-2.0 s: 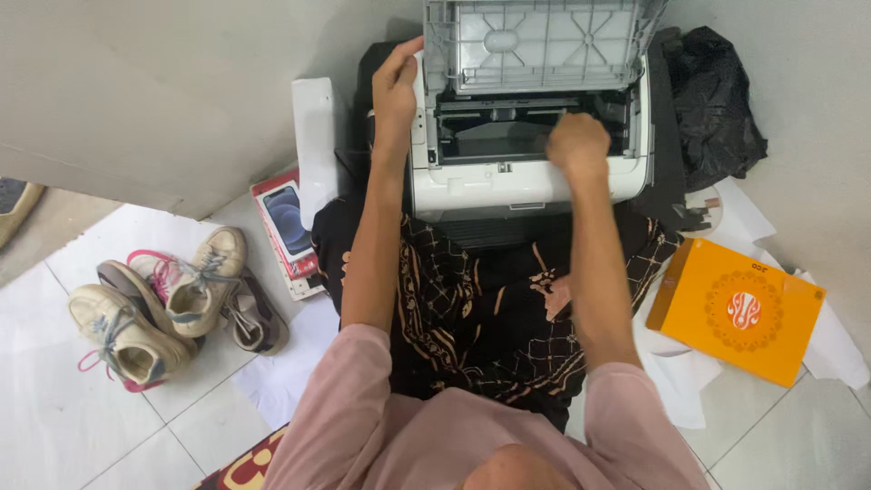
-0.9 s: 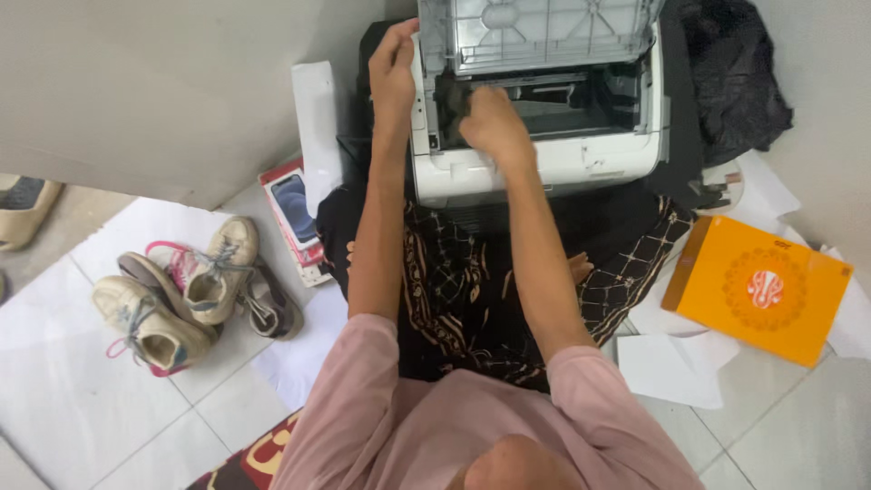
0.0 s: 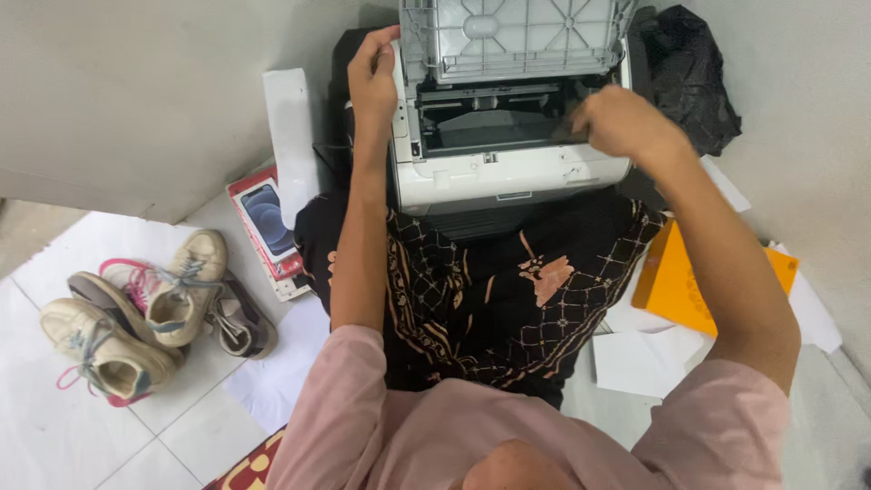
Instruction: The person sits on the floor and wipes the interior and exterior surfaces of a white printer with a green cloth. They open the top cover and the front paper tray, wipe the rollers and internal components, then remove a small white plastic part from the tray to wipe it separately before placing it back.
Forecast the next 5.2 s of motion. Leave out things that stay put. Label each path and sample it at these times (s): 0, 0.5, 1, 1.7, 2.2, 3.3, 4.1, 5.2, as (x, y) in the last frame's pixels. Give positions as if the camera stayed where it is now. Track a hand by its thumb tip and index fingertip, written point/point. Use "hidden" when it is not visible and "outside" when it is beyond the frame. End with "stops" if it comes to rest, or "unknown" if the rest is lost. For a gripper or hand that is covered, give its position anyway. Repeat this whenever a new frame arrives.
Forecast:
green cloth: (572, 120) (543, 135) (530, 136) (457, 136) (474, 126) (558, 140) (453, 160) (479, 156)
right hand: (599, 128)/(575, 129) (563, 144)/(538, 137) (552, 134)/(529, 137) (483, 144)/(459, 144) (489, 137)/(498, 137) (569, 160)/(552, 157) (465, 211)/(445, 163) (499, 188)/(469, 166)

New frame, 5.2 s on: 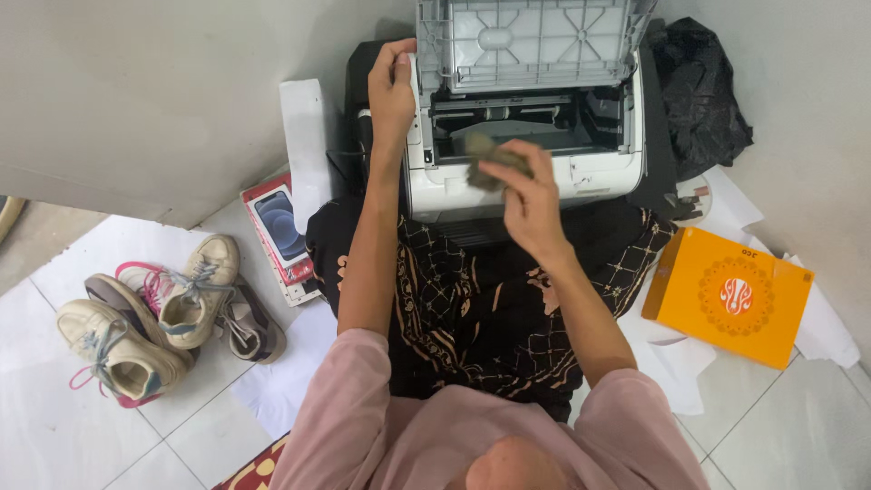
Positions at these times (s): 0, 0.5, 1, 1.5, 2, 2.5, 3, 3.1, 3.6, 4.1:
green cloth: (487, 161) (470, 175) (464, 177) (416, 185) (412, 197) (403, 167) (428, 202) (433, 175) (486, 147) (503, 145)
right hand: (507, 193)/(477, 171) (494, 192)/(463, 153) (474, 217)/(452, 180) (430, 221)/(405, 201) (437, 222)/(406, 207) (425, 201)/(410, 168) (472, 207)/(439, 200) (459, 200)/(431, 185) (504, 163)/(482, 146) (505, 151)/(495, 152)

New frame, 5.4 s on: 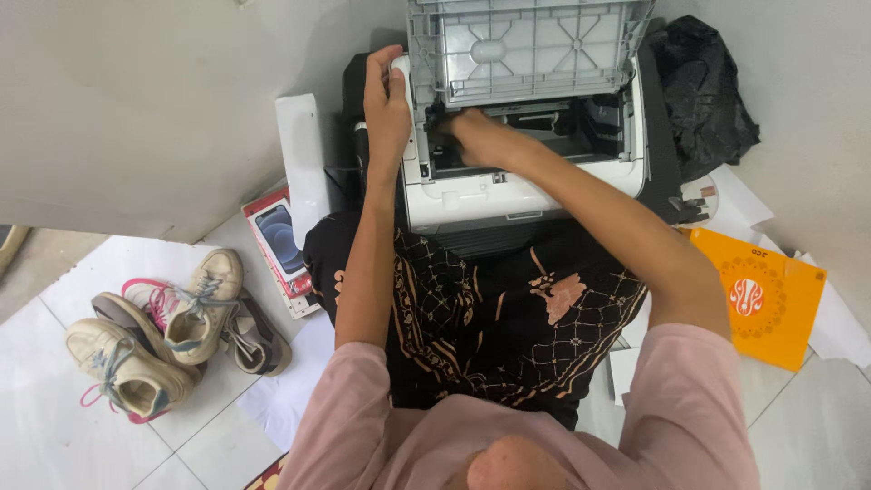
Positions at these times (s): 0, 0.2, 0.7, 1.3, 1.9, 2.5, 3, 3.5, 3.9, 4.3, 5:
green cloth: (441, 127) (441, 124) (461, 129) (460, 126) (454, 128) (539, 133) (541, 127) (530, 131) (536, 129) (524, 125) (497, 122)
right hand: (466, 150)/(439, 134) (462, 134)/(447, 114) (481, 141)/(472, 135) (479, 137)/(467, 131) (473, 133)/(477, 132) (544, 129)/(544, 111) (556, 124)/(555, 118) (553, 137)/(539, 127) (547, 135)/(535, 119) (535, 130)/(521, 111) (522, 135)/(520, 132)

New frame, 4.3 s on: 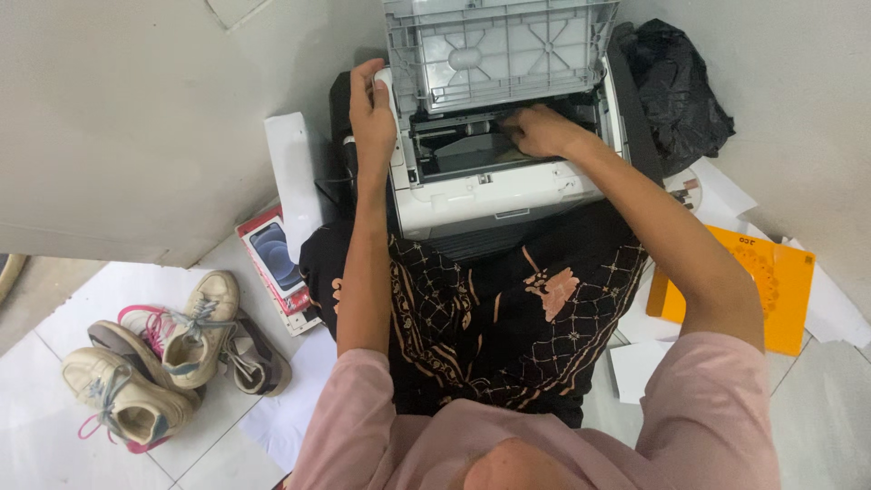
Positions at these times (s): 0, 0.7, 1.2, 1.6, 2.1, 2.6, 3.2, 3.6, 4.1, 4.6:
green cloth: (506, 133) (480, 132) (464, 134) (516, 119) (453, 133) (501, 128) (495, 148) (451, 154) stops
right hand: (516, 137)/(502, 120) (505, 142)/(503, 140) (494, 138)/(472, 126) (532, 125)/(534, 118) (467, 140)/(449, 130) (528, 134)/(509, 123) (502, 150)/(493, 146) (468, 165)/(468, 164) (452, 170)/(423, 164) (461, 164)/(443, 162)

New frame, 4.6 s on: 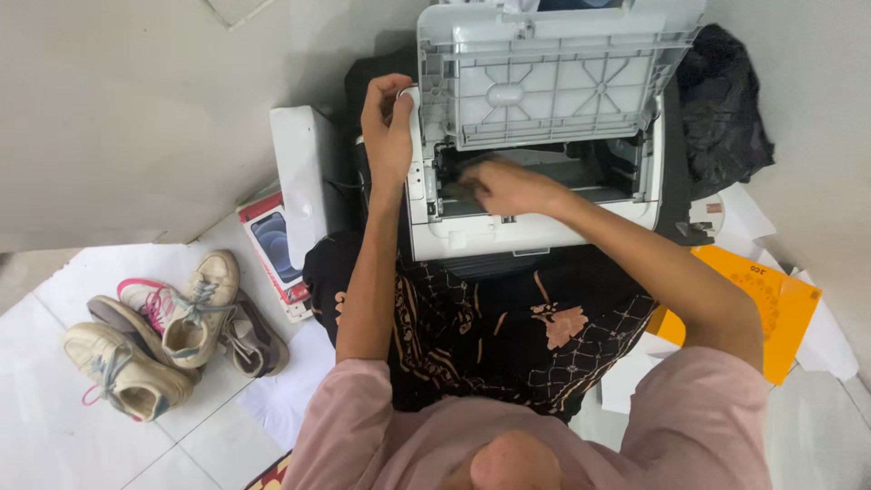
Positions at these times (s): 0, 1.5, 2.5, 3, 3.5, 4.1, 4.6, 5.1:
green cloth: (465, 181) (540, 168) (482, 181) (464, 183) (593, 218) (519, 221) (516, 224) (511, 230)
white printer: (536, 177) (538, 172) (537, 171) (533, 170) (551, 178) (558, 184) (558, 179) (558, 172)
left hand: (406, 99)/(408, 84) (405, 97)/(409, 88) (401, 90)/(406, 82) (400, 86)/(406, 79) (423, 92)/(405, 70) (452, 135)/(431, 97) (461, 139)/(426, 87) (451, 128)/(413, 82)
right hand: (477, 192)/(458, 184) (556, 187)/(538, 184) (489, 190)/(477, 188) (460, 191)/(447, 188) (579, 239)/(597, 217) (507, 260)/(511, 237) stops

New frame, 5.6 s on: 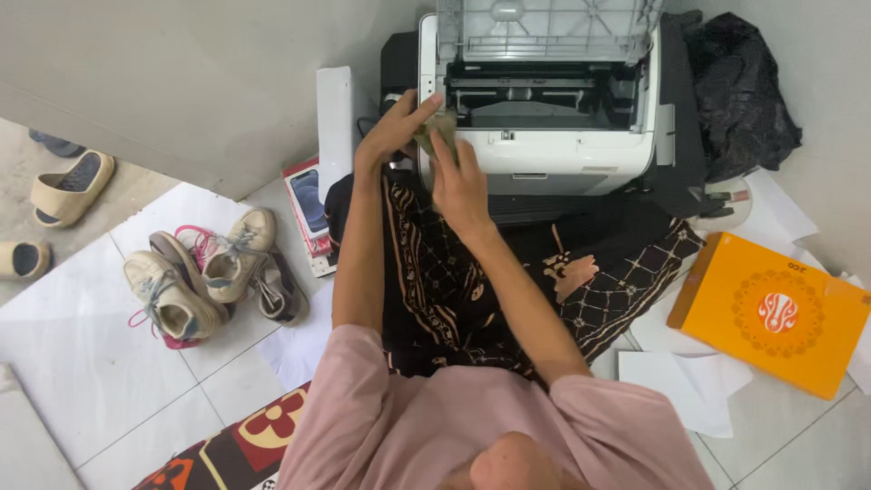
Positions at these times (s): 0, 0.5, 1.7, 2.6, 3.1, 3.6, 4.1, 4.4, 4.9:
green cloth: (438, 135) (417, 72) (401, 162) (407, 94) (423, 147) (443, 135) (442, 163) (418, 141) (426, 186)
white printer: (538, 103) (531, 95) (522, 95) stops
left hand: (432, 102)/(422, 103) (388, 79)/(417, 94) (381, 75)/(413, 100) (348, 80)/(371, 78) (349, 79)/(372, 77) (360, 76)/(382, 75) (370, 72)/(390, 75) (374, 75)/(393, 78) (387, 72)/(397, 73)
right hand: (438, 163)/(436, 137) (428, 107)/(416, 86) (419, 177)/(400, 164) (399, 82)/(393, 67) (418, 168)/(406, 159) (452, 154)/(440, 142) (441, 183)/(424, 166) (436, 159)/(417, 134) (426, 200)/(409, 184)

